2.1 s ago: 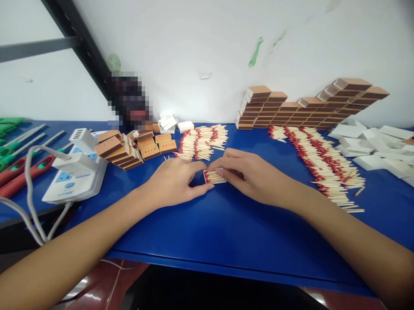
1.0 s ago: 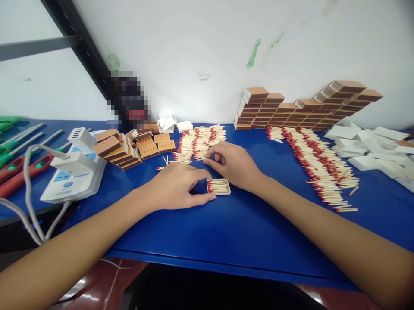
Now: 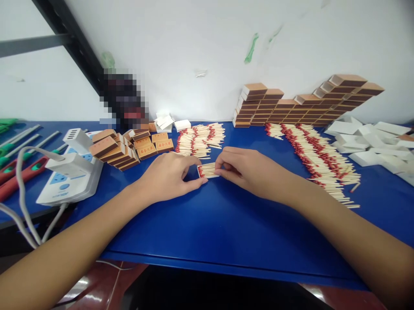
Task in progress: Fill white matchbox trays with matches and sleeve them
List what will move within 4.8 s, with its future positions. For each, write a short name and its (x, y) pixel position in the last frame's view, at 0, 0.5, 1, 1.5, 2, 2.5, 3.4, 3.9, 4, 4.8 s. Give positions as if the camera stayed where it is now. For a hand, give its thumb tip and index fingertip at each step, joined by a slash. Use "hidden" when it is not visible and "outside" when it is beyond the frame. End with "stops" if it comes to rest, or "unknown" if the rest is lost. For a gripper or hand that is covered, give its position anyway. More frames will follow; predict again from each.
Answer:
white matchbox tray with matches: (208, 171) (212, 177) (214, 180) (211, 175) (211, 174) (213, 178) stops
red-tipped match: (204, 158) (204, 158) (204, 162) (211, 169) (215, 164) stops
left hand: (204, 180)/(199, 170) (207, 188)/(202, 178) (206, 189)/(204, 180) (205, 184)/(202, 175) (204, 184)/(203, 174) (205, 187)/(204, 177) (206, 188)/(203, 179) (205, 187)/(203, 177) (205, 187)/(203, 177) (208, 186)/(206, 174)
right hand: (220, 171)/(222, 174) (211, 162)/(207, 164) (211, 161)/(213, 163) (220, 169)/(223, 172) (224, 163)/(227, 165) (220, 166)/(222, 168) (216, 174)/(222, 178) (218, 176)/(222, 180) (219, 174)/(222, 179) (220, 186)/(220, 176)

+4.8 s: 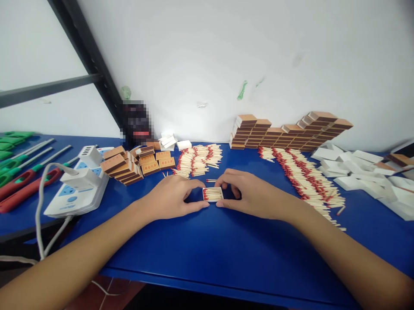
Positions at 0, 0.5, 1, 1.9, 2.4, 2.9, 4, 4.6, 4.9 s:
white matchbox tray with matches: (213, 195) (213, 196) (218, 197) (227, 197) (227, 196) (227, 196) (227, 195) (229, 201) (228, 204)
left hand: (207, 203)/(205, 191) (207, 204)/(206, 191) (213, 205)/(211, 192) (220, 206)/(218, 196) (220, 204)/(220, 194) (222, 204)/(220, 193) (221, 203)/(218, 191) (223, 209)/(220, 197) (220, 211)/(220, 201)
right hand: (218, 204)/(218, 194) (229, 173)/(231, 177) (240, 158)/(241, 163) (264, 122)/(273, 128) (272, 122)/(276, 128) (272, 136)/(270, 128) (320, 144)/(326, 133) (243, 169)/(265, 183) (254, 202)/(253, 190)

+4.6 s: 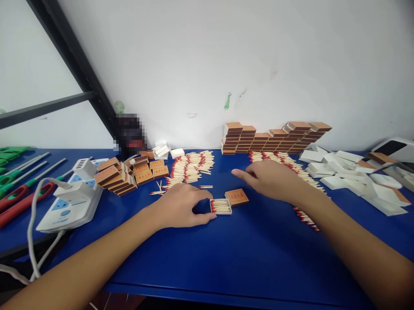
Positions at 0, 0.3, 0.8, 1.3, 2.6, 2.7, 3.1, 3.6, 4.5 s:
white matchbox tray with matches: (221, 207) (220, 210) (222, 212) (226, 200) (233, 178) (232, 177) (229, 171) hidden hidden
brown matchbox sleeve: (237, 197) (235, 196) (219, 189) (219, 189) (213, 182) (212, 181) (210, 176) (208, 173) (161, 169)
left hand: (215, 215)/(213, 204) (212, 217)/(212, 207) (214, 220)/(213, 211) (220, 211)/(223, 190) (212, 190)/(213, 175) (212, 188)/(212, 173) (211, 186)/(210, 172) (210, 180)/(204, 166) (161, 173)/(162, 161)
right hand: (233, 175)/(255, 187) (244, 207)/(244, 195) (229, 185)/(230, 191) (233, 212)/(234, 200) (239, 185)/(230, 171) (238, 185)/(230, 171) (229, 182)/(227, 172) (215, 191)/(215, 161) (224, 177)/(220, 176)

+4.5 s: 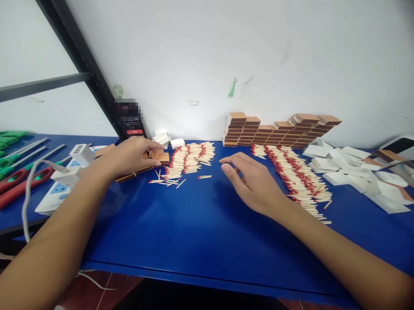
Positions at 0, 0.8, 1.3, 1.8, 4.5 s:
brown matchbox sleeve: (159, 157) (140, 152) (141, 149) (140, 153) (138, 152)
left hand: (160, 161)/(161, 150) (142, 156)/(136, 148) (141, 151)/(141, 144) (141, 159)/(137, 151) (120, 116)/(122, 129)
right hand: (224, 167)/(219, 166) (222, 170)/(222, 174) (221, 171)/(223, 173) (221, 172)/(223, 175) (223, 173)/(225, 179)

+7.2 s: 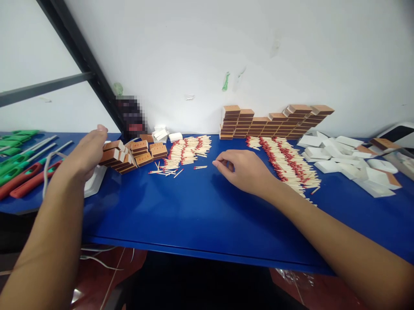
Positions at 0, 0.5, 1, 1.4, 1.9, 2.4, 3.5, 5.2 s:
left hand: (103, 122)/(106, 130) (93, 126)/(105, 136) (89, 133)/(108, 139) (92, 134)/(115, 137) (93, 132)/(114, 137) (124, 161)/(124, 138) (124, 169)/(131, 149) (128, 168)/(137, 132)

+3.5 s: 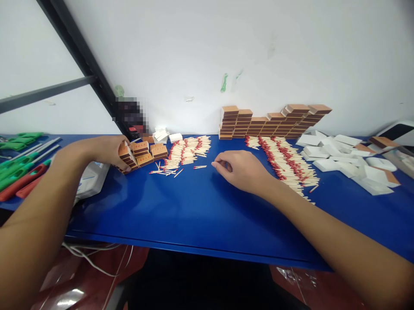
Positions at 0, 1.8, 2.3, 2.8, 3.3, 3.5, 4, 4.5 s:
left hand: (125, 170)/(132, 150) (129, 169)/(137, 133) unknown

